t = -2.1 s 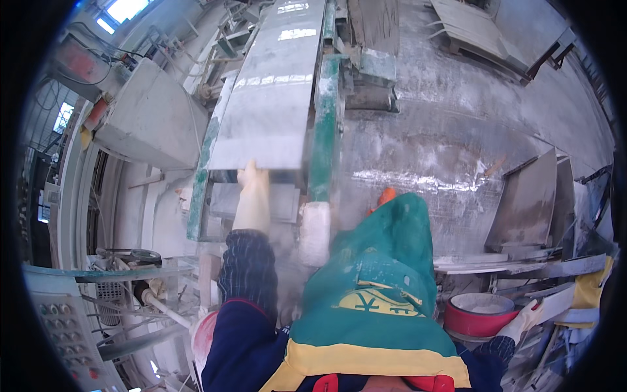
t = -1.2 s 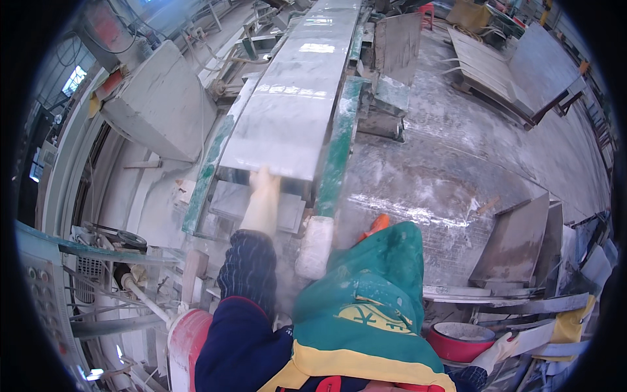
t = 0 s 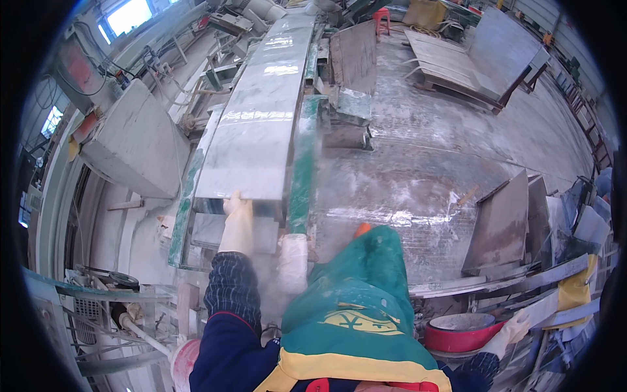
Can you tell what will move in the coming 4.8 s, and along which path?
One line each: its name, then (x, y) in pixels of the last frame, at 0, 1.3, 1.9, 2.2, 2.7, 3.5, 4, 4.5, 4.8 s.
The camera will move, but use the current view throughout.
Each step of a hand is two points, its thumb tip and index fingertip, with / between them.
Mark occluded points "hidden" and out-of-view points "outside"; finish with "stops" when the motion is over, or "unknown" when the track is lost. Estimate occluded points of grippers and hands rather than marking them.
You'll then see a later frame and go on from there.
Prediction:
white marble strip: (241, 183) (241, 181) (246, 177) (245, 176) (247, 176) (243, 170) stops
white marble strip: (536, 312) (535, 314) (536, 314) (535, 315) (535, 315) (473, 167) (223, 227) (240, 230) (236, 231)
left hand: (240, 192)/(226, 187) (239, 189)/(226, 184) (242, 185)/(238, 186) (241, 184)/(240, 185) (241, 184)/(239, 184) (249, 209)/(253, 201) (229, 231)/(225, 224) (244, 232)/(237, 228) (230, 244)/(234, 252)
right hand: (522, 310)/(530, 315) (515, 311)/(523, 317) (513, 307)/(519, 315) (507, 311)/(518, 312) (507, 316)/(518, 314) (467, 201)/(473, 177) (270, 244)/(242, 221) (381, 202)/(384, 180) (468, 246)/(477, 235)

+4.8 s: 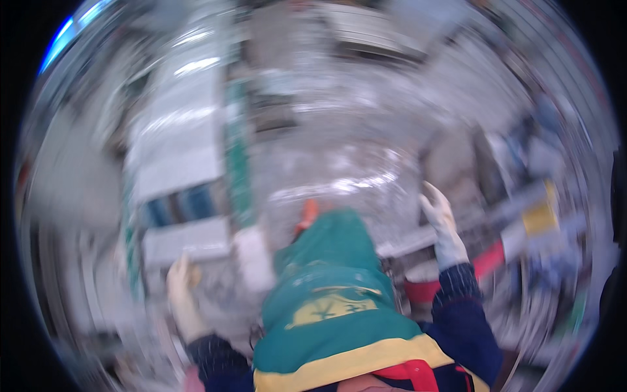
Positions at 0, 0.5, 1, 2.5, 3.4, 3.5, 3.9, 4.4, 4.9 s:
white marble strip: (186, 242) (179, 242) (172, 242) stops
left hand: (184, 257)/(191, 264) (218, 185)/(214, 171) (253, 188)/(252, 172) (180, 200)/(189, 206) (175, 191)/(185, 205) (177, 193)/(185, 207) (180, 192)/(187, 202) (184, 203)/(191, 208) (182, 201)/(182, 211)
right hand: (421, 197)/(427, 185) (482, 251)/(492, 251) (489, 260)/(496, 257) (149, 153)/(141, 152) (151, 152)/(147, 148) (151, 152)/(149, 148) (152, 149)/(148, 147) (160, 87)/(159, 88) (160, 88)/(157, 87)

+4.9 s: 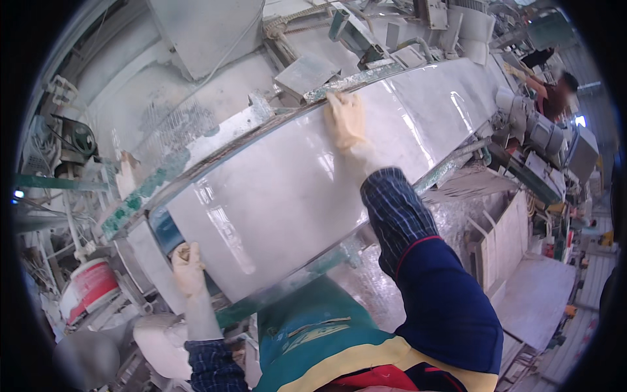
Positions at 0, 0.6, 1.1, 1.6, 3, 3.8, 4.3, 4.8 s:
white marble strip: (209, 241) (218, 244) (221, 243) (222, 241) (251, 198) (256, 201) (258, 197) (266, 192)
long white marble slab: (353, 142) (350, 173) stops
left hand: (193, 245)/(189, 243) (219, 233)/(201, 207) (219, 257)/(219, 237) (216, 247)/(218, 227) (228, 199)/(232, 195) (237, 205)/(239, 199) (232, 193)/(238, 192) (240, 189)/(250, 188)
right hand: (326, 107)/(328, 96) (367, 325)/(379, 316) outside outside outside outside outside outside

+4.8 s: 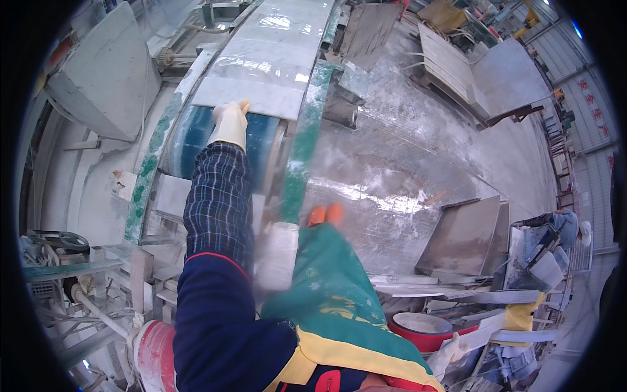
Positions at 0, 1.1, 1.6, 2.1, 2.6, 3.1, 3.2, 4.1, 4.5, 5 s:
white marble strip: (248, 98) (249, 96) (250, 92) (261, 81) stops
white marble strip: (477, 335) (450, 215) (426, 183) (238, 146) (230, 119) (233, 114) (233, 113) (237, 116) stops
left hand: (229, 102)/(236, 100) (228, 105)/(205, 96) (230, 100)/(209, 93) (231, 155)/(215, 143) (221, 127)/(205, 118) (223, 120)/(213, 116) (224, 121)/(216, 117) (198, 94)/(194, 87) (201, 94)/(195, 86) (202, 91)/(194, 85)
right hand: (455, 335)/(467, 343) (439, 241)/(458, 229) (419, 230)/(436, 202) (288, 176)/(275, 139) (421, 221)/(429, 204) (437, 256)/(443, 246) (436, 255)/(442, 246) (436, 265)/(442, 256) (458, 317)/(469, 314) (459, 330)/(467, 335)

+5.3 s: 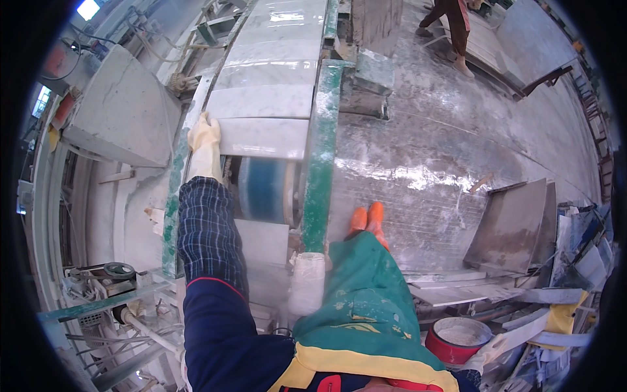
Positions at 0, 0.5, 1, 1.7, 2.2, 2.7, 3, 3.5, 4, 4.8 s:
white marble strip: (258, 138) (251, 133) (252, 131) (259, 118) stops
white marble strip: (521, 334) (523, 333) (525, 337) (354, 192) (246, 167) (246, 156) (243, 148) (242, 146) (244, 145) (249, 141)
left hand: (213, 119)/(204, 113) (263, 148)/(244, 134) (268, 143)/(251, 130) (318, 190)/(322, 172) (236, 174)/(233, 168) (235, 158)/(239, 160) (235, 152)/(235, 153) (231, 148)/(234, 150) (226, 156)/(234, 157) (350, 180)/(354, 164)
right hand: (500, 334)/(506, 338) (499, 324)/(508, 332) (516, 329)/(520, 327) (384, 231)/(376, 183) (393, 195)/(395, 163) (489, 254)/(495, 243) (489, 262)/(494, 253) (483, 264)/(487, 254) (492, 272)/(495, 263) (514, 316)/(520, 318)

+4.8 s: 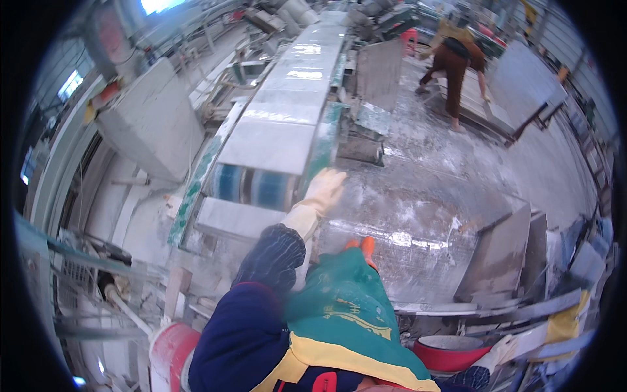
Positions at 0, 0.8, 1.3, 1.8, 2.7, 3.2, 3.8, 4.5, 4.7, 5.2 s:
white marble strip: (526, 342) (526, 342) (526, 342) (520, 343) (520, 341) (519, 341) (520, 344) (534, 313) (518, 249) (285, 166)
left hand: (339, 187)/(343, 175) (325, 190)/(330, 183) (325, 188)/(329, 182) (333, 193)/(337, 186) (334, 190)/(338, 184) (336, 192)/(339, 185) (339, 193)/(342, 186) (344, 186)/(346, 180) (351, 179)/(354, 171) (283, 175)/(280, 170)
right hand: (510, 335)/(517, 338) (497, 340)/(507, 341) (492, 341)/(504, 342) (496, 343)/(507, 343) (490, 344)/(503, 345) (488, 344)/(499, 345) (492, 342)/(503, 350) (544, 300)/(541, 301) (521, 251)/(521, 250) (326, 207)/(312, 177)

